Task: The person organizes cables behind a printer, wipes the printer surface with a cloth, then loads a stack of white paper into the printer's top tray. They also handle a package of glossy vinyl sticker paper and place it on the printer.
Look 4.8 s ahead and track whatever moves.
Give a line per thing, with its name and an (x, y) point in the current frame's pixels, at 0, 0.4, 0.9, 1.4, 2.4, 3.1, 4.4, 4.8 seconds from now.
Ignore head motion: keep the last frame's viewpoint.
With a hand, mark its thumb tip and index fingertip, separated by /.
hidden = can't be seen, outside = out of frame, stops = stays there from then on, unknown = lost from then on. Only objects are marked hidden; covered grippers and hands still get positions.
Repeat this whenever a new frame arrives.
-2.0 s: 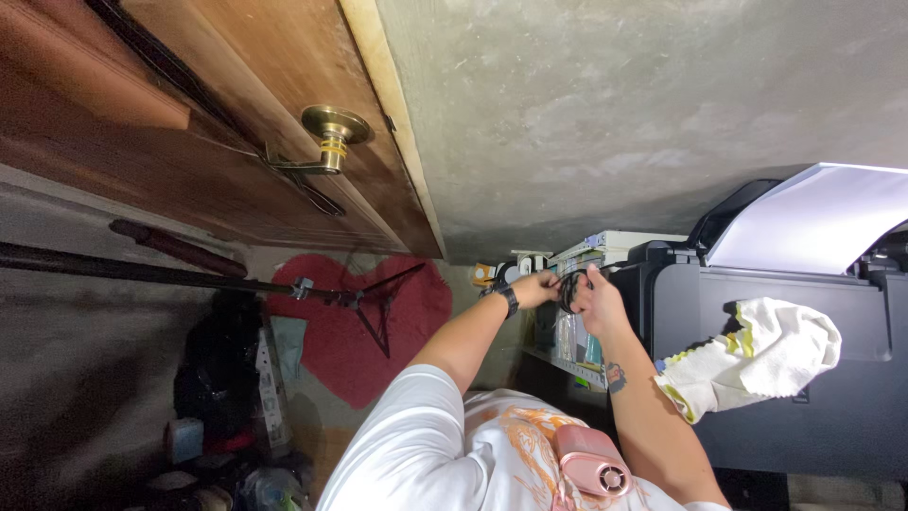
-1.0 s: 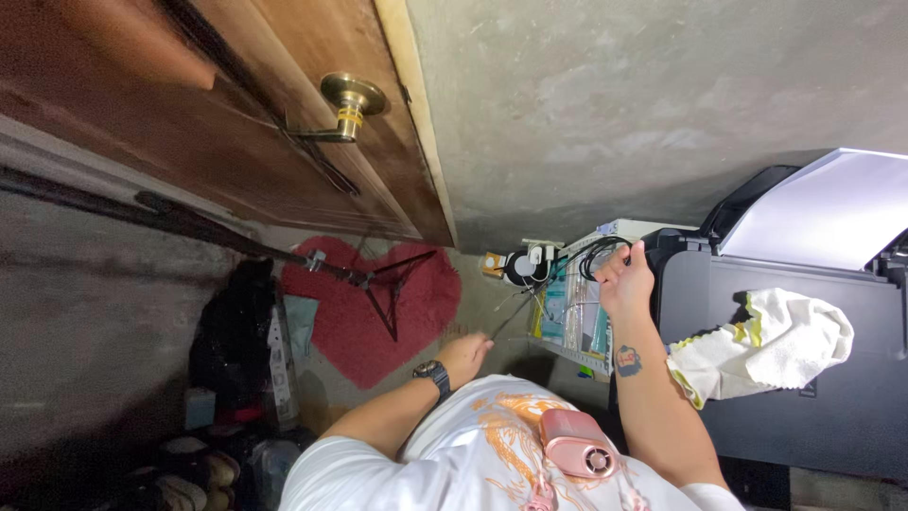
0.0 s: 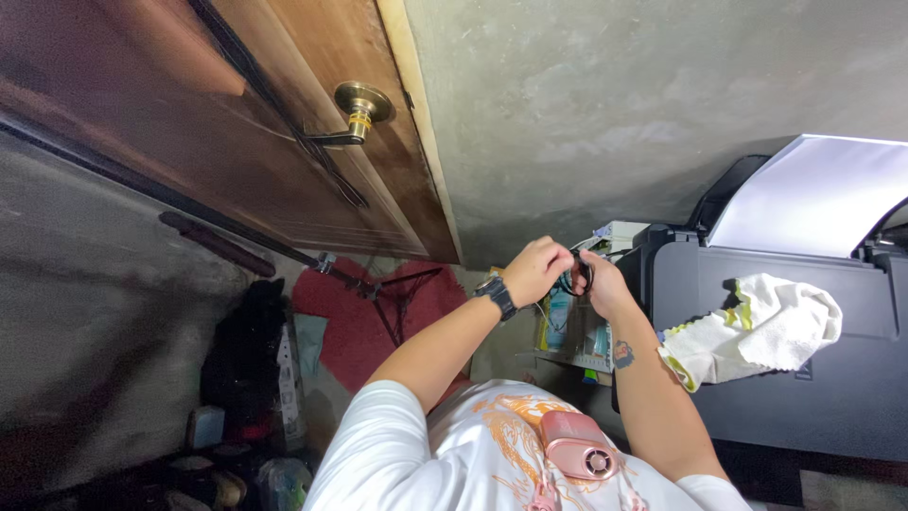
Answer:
black power cable: (575, 274) (578, 268) (593, 274) (599, 265) (579, 270) (577, 271) (543, 274) (557, 262)
left hand: (567, 260)/(564, 261) (566, 252)/(562, 254) (501, 327)/(497, 324) (471, 324)/(470, 324) (570, 292)/(569, 306) (559, 240)/(557, 247) (550, 290)/(554, 283) (561, 285)/(568, 262)
right hand: (585, 252)/(579, 265) (599, 245)/(595, 269) (626, 250)/(612, 271) (636, 245)/(618, 263) (593, 248)/(590, 273) (608, 241)/(602, 272) (555, 261)/(551, 284) (561, 233)/(565, 257)

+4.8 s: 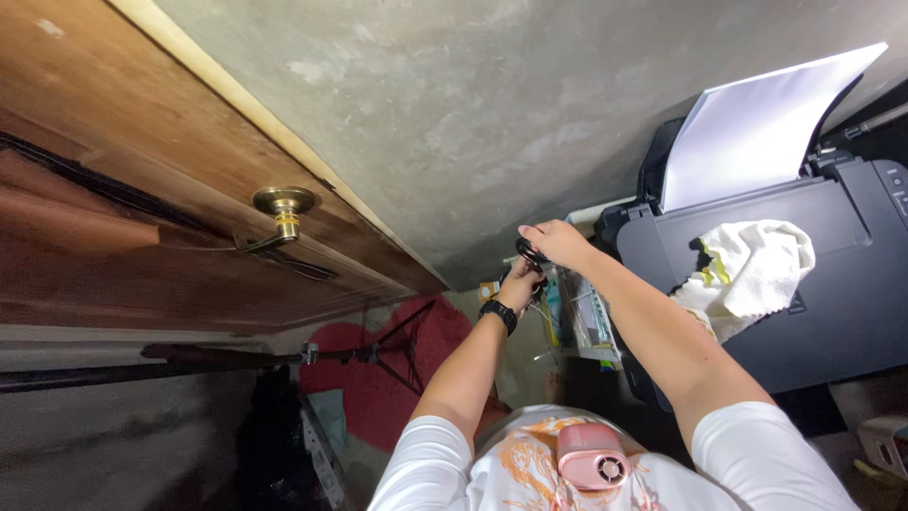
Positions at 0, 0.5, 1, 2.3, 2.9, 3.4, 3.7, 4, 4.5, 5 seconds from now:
black power cable: (529, 255) (505, 286) (522, 305) (536, 261) (532, 277) (567, 280) (564, 272) (560, 269) (561, 254) (558, 255)
left hand: (542, 275)/(541, 251) (493, 287)/(488, 266) (472, 353)/(474, 334) (530, 296)/(533, 276) (536, 283)/(546, 292) (543, 251)/(557, 272) (546, 256)/(556, 267) (550, 256)/(558, 264) (555, 234)/(556, 255) (556, 249)/(554, 260)
right hand: (521, 229)/(534, 250) (502, 281)/(518, 285) (517, 312)/(535, 314) (533, 239)/(540, 239) (527, 286)/(531, 293) (590, 260)/(584, 279) (586, 252)/(584, 271) (582, 250)/(582, 272) (587, 235)/(575, 258) (583, 238)/(566, 253)

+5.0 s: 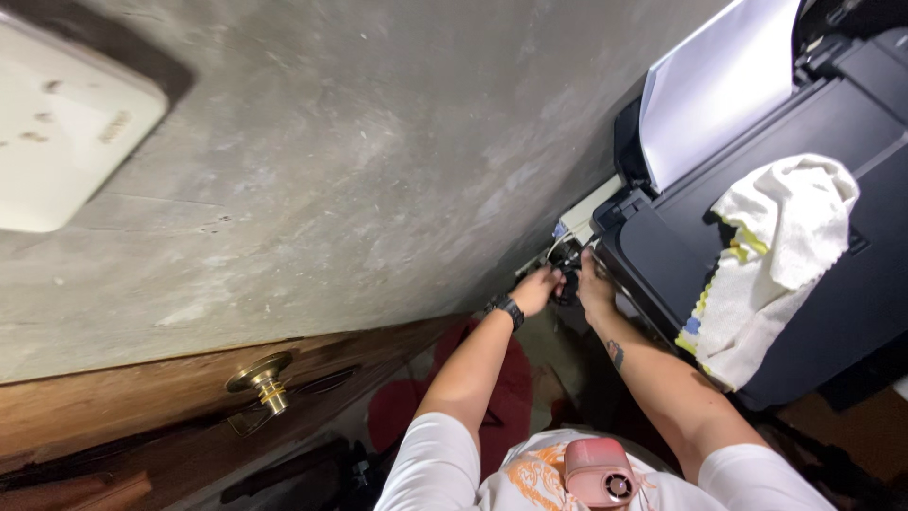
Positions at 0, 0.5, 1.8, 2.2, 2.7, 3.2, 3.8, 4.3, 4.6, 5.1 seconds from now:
left hand: (561, 271)/(563, 282) (554, 269)/(551, 274) (558, 276)/(568, 281) (558, 283)/(550, 274) (568, 270)/(561, 268) (557, 297)/(541, 296) (559, 313)/(542, 304) (561, 288)/(554, 289) (561, 290)/(555, 291) (550, 284)/(551, 276)
right hand: (586, 252)/(574, 270) (586, 263)/(572, 270) (586, 273)/(573, 260) (580, 271)/(576, 259) (582, 273)/(571, 271) (579, 264)/(576, 260) (580, 266)/(577, 256) (573, 262)/(574, 256) stops

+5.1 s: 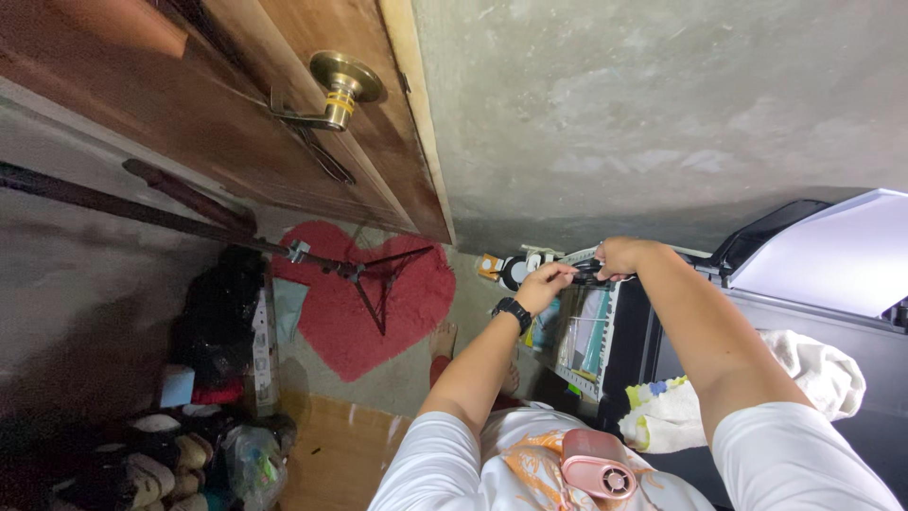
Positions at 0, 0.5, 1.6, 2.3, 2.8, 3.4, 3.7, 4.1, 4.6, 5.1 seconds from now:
black power cable: (589, 271) (587, 271) (584, 267) (586, 271) (584, 263) (585, 257) (585, 254) (589, 262) (579, 257) (578, 256)
left hand: (571, 277)/(575, 272) (551, 332)/(550, 332) (558, 285)/(567, 284) (553, 297)/(550, 297) (586, 277)/(582, 266) (584, 258)/(583, 248) (578, 256)/(580, 249) (573, 259)/(574, 254) (564, 256)/(564, 251) (560, 255)/(560, 250)
right hand: (598, 278)/(603, 276) (596, 272)/(602, 270) (595, 268)/(597, 266) (599, 268)/(601, 270) (603, 266)/(602, 267) (606, 265)/(605, 264) (608, 259)/(602, 258) (606, 244)/(594, 242) (601, 248)/(599, 248) (557, 240)/(572, 247)

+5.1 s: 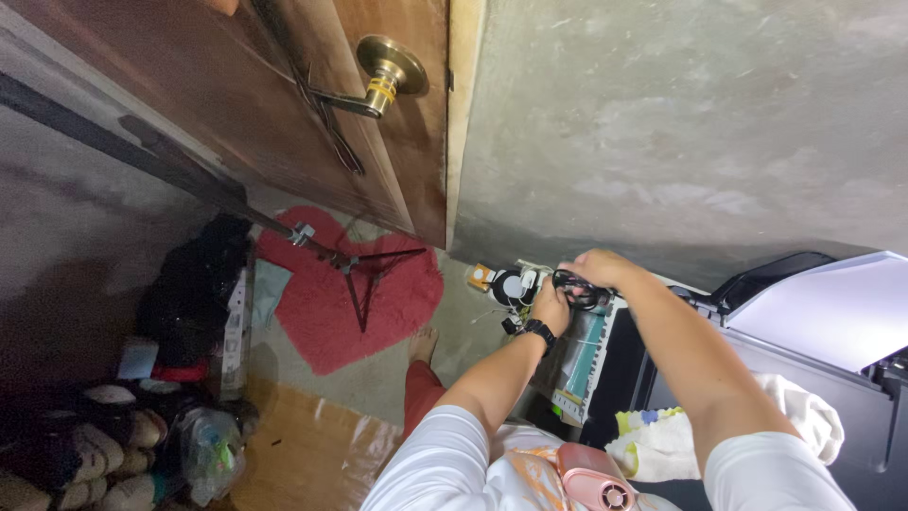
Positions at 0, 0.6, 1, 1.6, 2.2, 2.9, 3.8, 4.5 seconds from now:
left hand: (561, 285)/(561, 280) (560, 290)/(556, 281) (567, 287)/(561, 281) (503, 340)/(502, 339) (506, 359)/(507, 357) (542, 343)/(543, 344) (508, 286)/(505, 287) (460, 350)/(459, 350)
right hand: (561, 270)/(573, 279) (568, 279)/(576, 294) (567, 270)/(573, 293) (578, 258)/(584, 275) (558, 292)/(573, 292) (567, 272)/(574, 284) (561, 269)/(567, 274) (557, 282)/(567, 287)

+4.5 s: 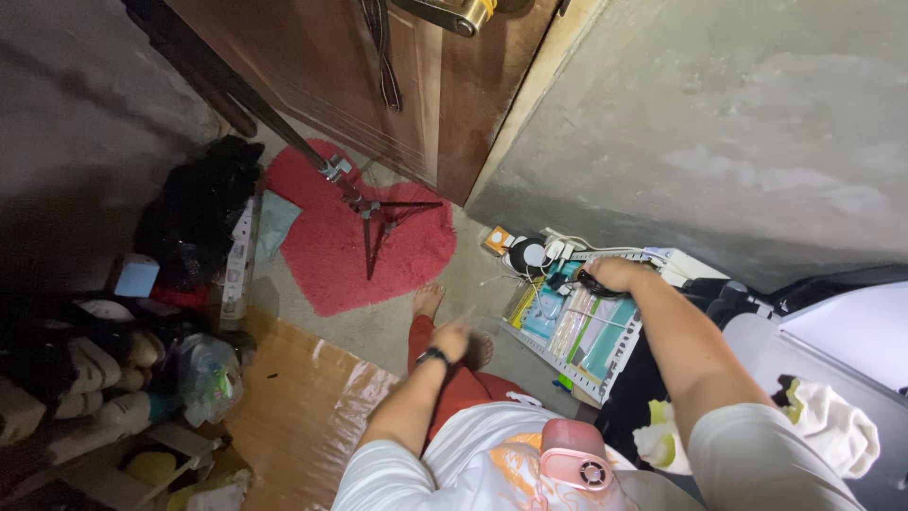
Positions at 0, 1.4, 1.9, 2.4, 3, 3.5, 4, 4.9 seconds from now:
left hand: (471, 320)/(470, 320) (596, 271)/(595, 260) (603, 268)/(597, 259) (597, 274)/(595, 260) stops
right hand: (583, 265)/(591, 271) (602, 249)/(606, 279) (604, 251)/(604, 274) (606, 256)/(599, 267) (604, 257)/(601, 262) (610, 249)/(606, 251) (598, 251)/(600, 249) (612, 240)/(611, 241)

